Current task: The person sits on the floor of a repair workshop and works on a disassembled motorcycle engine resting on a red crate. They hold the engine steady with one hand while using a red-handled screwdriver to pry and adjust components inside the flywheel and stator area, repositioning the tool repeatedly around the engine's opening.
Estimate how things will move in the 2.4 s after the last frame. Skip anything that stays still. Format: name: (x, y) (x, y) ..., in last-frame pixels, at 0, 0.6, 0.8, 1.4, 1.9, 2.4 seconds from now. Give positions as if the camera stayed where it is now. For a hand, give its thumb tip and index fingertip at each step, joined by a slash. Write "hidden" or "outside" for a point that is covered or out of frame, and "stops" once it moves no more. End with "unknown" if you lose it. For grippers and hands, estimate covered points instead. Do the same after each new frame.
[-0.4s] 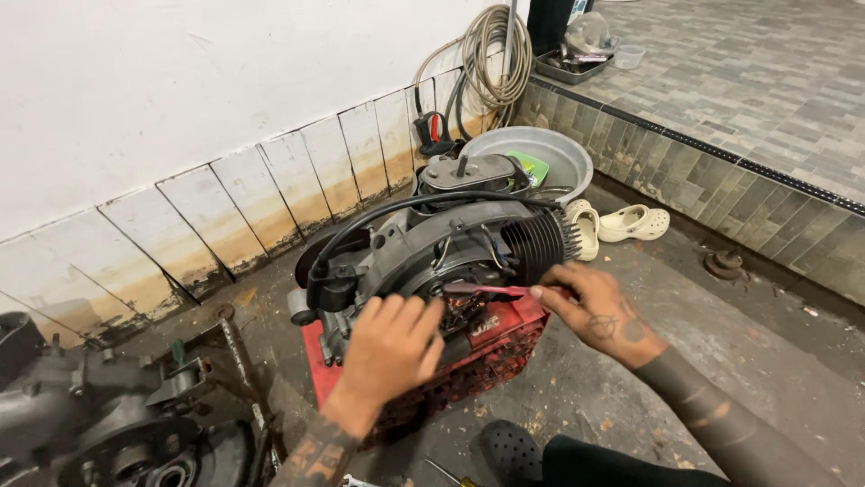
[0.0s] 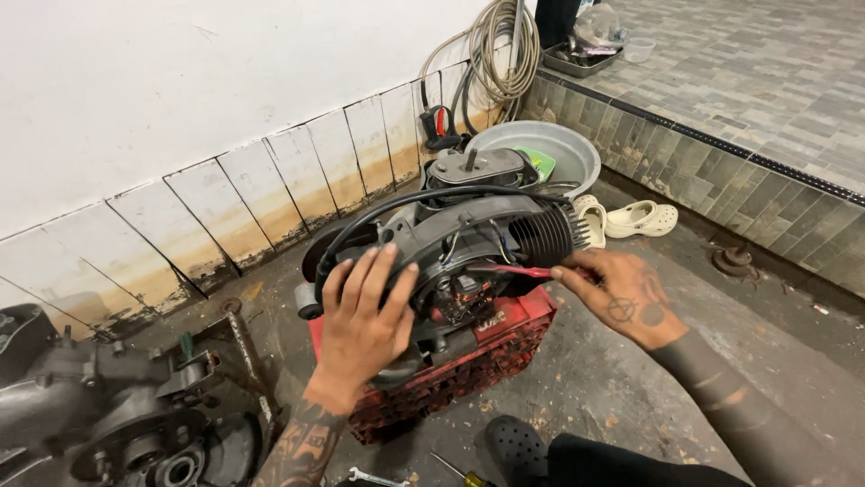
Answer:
red-handled screwdriver: (541, 273) (528, 279) (521, 276) (487, 349) (489, 357) (491, 364)
right hand: (561, 272)/(562, 270) (550, 285)/(554, 275) (543, 280)/(549, 274) (506, 368)/(507, 369) (504, 369)/(488, 368) (506, 377)/(497, 386)

